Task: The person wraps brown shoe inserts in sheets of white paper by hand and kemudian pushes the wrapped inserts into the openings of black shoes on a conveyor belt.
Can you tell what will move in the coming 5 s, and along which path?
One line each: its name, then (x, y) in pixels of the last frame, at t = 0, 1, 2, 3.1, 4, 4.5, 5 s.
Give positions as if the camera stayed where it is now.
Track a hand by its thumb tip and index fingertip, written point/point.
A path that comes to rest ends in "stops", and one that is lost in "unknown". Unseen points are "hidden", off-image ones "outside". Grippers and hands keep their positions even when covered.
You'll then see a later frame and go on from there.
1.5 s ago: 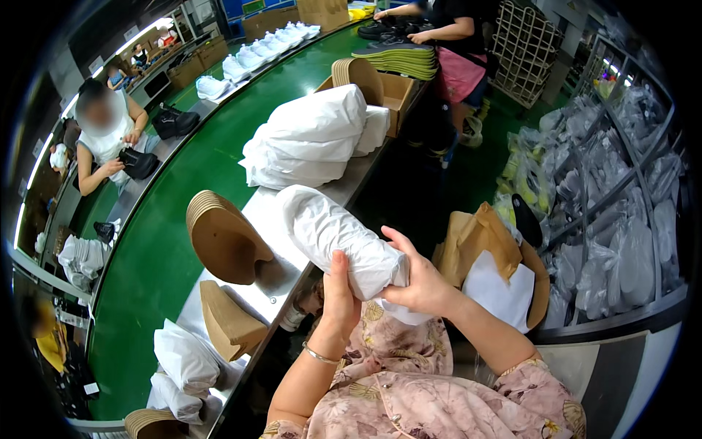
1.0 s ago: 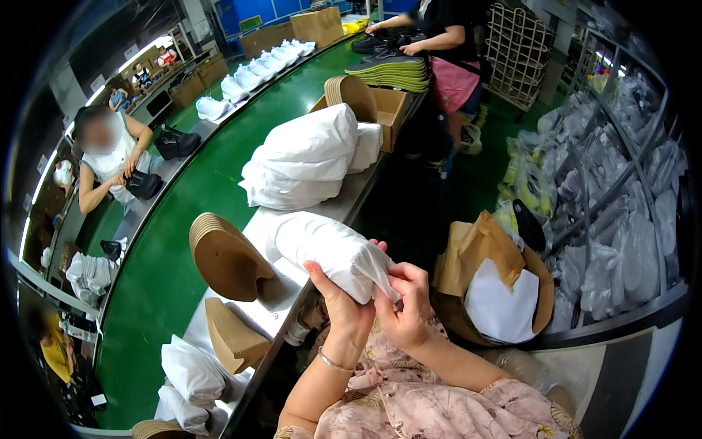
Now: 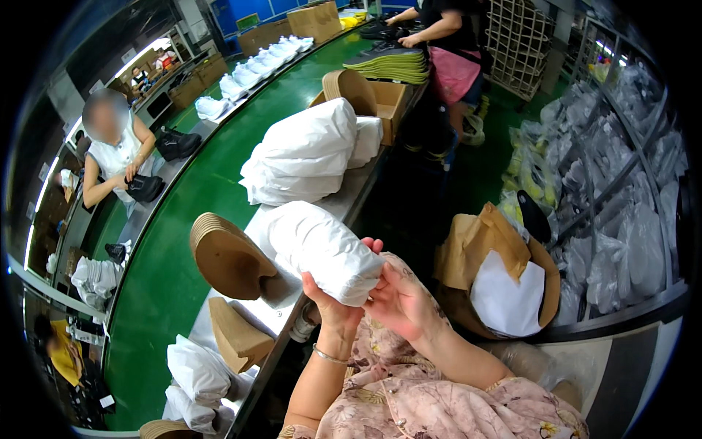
shoe insert wrapped in white paper: (324, 252) (340, 261) (380, 313) (380, 315) (171, 379) (187, 372) (184, 368)
left hand: (296, 272)/(355, 237) (326, 293)/(369, 252) (323, 283)/(330, 282) (340, 300)/(339, 283) (148, 408)/(151, 391) (189, 364)/(183, 352) (192, 361)/(186, 346)
right hand: (394, 264)/(370, 256) (357, 306)/(394, 255) (427, 339)/(435, 298) (414, 348)/(439, 298) (206, 394)/(196, 355) (219, 402)/(209, 366) (220, 394)/(192, 372)

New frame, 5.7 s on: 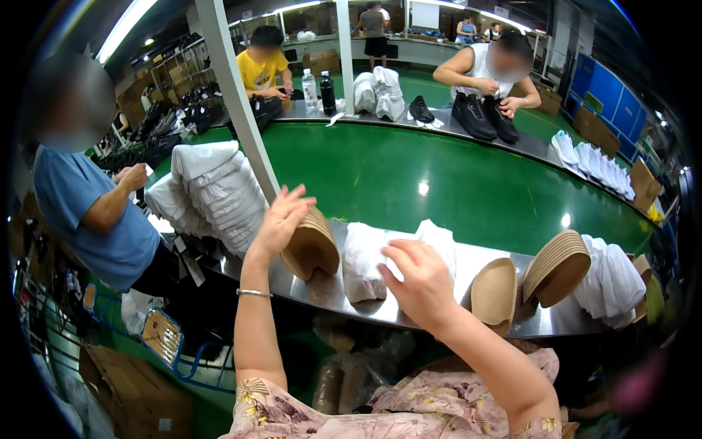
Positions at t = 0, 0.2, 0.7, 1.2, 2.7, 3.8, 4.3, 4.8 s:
brown shoe insert: (310, 250) (310, 250) (319, 252) (369, 290) (522, 377) (546, 380) hidden hidden
white paper sheet: hidden hidden hidden hidden outside (543, 426) (520, 408) (516, 407)
left hand: (302, 210)/(309, 203) (312, 226)/(321, 217) (326, 235)/(331, 218) (310, 215)/(308, 191) (534, 359)/(530, 365) (538, 385)/(540, 381) (522, 393)/(527, 390) (519, 390)/(528, 386)
right hand: (384, 270)/(388, 254) (350, 257)/(351, 253) (341, 261)/(340, 259) (430, 267)/(428, 248) outside (539, 424)/(542, 416) (527, 391)/(553, 374) (526, 400)/(567, 373)

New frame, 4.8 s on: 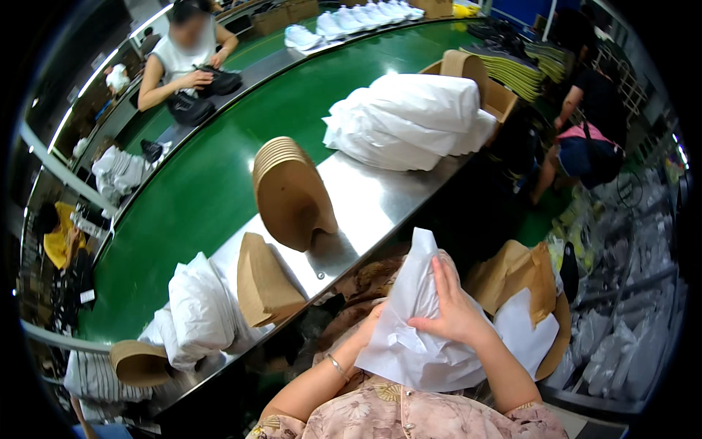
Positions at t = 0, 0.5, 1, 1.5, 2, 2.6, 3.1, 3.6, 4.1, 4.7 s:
brown shoe insert: hidden hidden hidden hidden hidden (432, 315) (382, 317) (377, 276) (376, 266) (351, 278)
white paper sheet: (422, 324) (422, 330) (450, 271) (456, 254) (458, 273) (433, 312) (377, 310) (372, 269) (371, 258) (340, 274)
left hand: (400, 314)/(411, 298) (419, 319)/(436, 292) (444, 306)/(443, 289) (450, 330)/(438, 301) (433, 299)/(418, 287) (384, 366)/(406, 272) (366, 367)/(404, 306) (382, 325)/(375, 268) (387, 319)/(382, 270) (368, 331)/(357, 261)
right hand: (413, 324)/(440, 257) (421, 326)/(436, 259) (432, 309)/(476, 237) (438, 294)/(488, 223) (460, 290)/(526, 225) (467, 307)/(463, 282) (437, 292)/(409, 265) (413, 373)/(447, 257) (419, 348)/(446, 254) (412, 313)/(453, 275)

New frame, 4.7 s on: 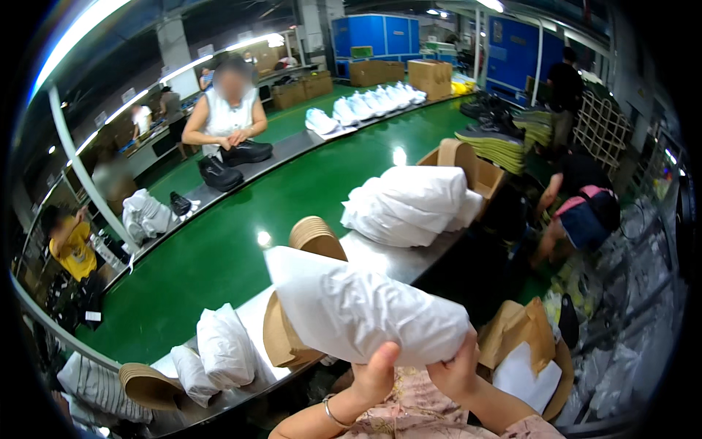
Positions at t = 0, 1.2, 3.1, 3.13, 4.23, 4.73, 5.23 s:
brown shoe insert: (378, 316) (363, 319) (390, 329) (388, 331) (224, 405) (177, 372) (195, 364)
white paper sheet: (371, 313) (358, 316) (385, 324) (384, 326) (224, 405) (177, 372) (195, 364)
left hand: (392, 346)/(384, 304) (370, 359)/(396, 310) (389, 359)/(388, 322) (392, 362)/(388, 323) (168, 388)/(179, 365) (166, 412)/(165, 400) (130, 367)/(133, 357)
right hand: (423, 348)/(454, 314) (435, 339)/(412, 317) (418, 398)/(451, 323) (406, 398)/(448, 323) outside/(244, 399) (192, 405)/(190, 364) (208, 395)/(219, 364)

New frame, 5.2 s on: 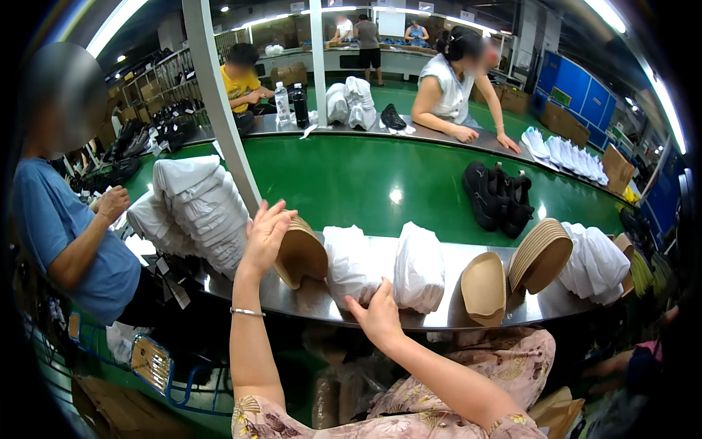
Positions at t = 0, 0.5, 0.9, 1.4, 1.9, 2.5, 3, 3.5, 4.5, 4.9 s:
brown shoe insert: (301, 257) (294, 254) (281, 240) (382, 302) (511, 364) (506, 369) (495, 369) (509, 365) (540, 343) (546, 348)
white paper sheet: outside outside outside outside outside outside outside outside (578, 370) (573, 381)
left hand: (282, 221)/(287, 213) (286, 235)/(294, 225) (281, 242)/(284, 224) (271, 215)/(268, 197) (507, 331)/(507, 337) (518, 345)/(516, 357) (510, 346)/(508, 356) (521, 347)/(518, 354) (533, 357)/(537, 348) (535, 364)/(539, 359)
right hand: (346, 301)/(381, 279) (315, 263)/(316, 253) (281, 260)/(282, 258) (397, 277)/(403, 257) (547, 337)/(555, 326) outside outside outside (547, 355)/(563, 340) (561, 358)/(567, 354)

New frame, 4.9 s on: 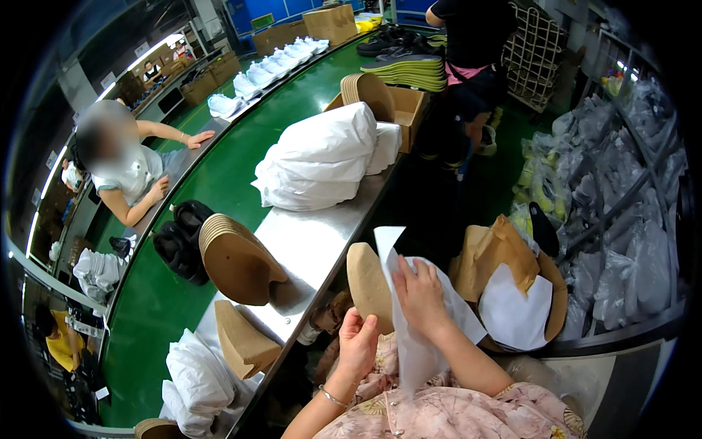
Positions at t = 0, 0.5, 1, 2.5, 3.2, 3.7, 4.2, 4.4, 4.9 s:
brown shoe insert: (370, 285) (361, 272) (367, 268) (354, 279) (367, 310) (362, 307) (365, 299) (346, 292) (358, 269)
white paper sheet: (422, 313) (412, 301) (421, 330) (375, 290) (372, 313) (368, 306) (371, 301) (350, 293) (359, 268)
left hand: (372, 318)/(370, 308) (376, 320)/(374, 307) (367, 311)/(377, 299) (343, 301)/(328, 278) (320, 314)/(359, 290) (321, 321)/(362, 286) (358, 329)/(368, 291) (347, 313)/(345, 280) (361, 288)/(352, 262)
right hand: (397, 276)/(404, 259) (371, 309)/(375, 262) (373, 318)/(388, 244) (367, 297)/(380, 246) (398, 301)/(380, 290) (399, 292)/(383, 283) (397, 278)/(384, 264) (408, 304)/(389, 273) (393, 318)/(416, 269)

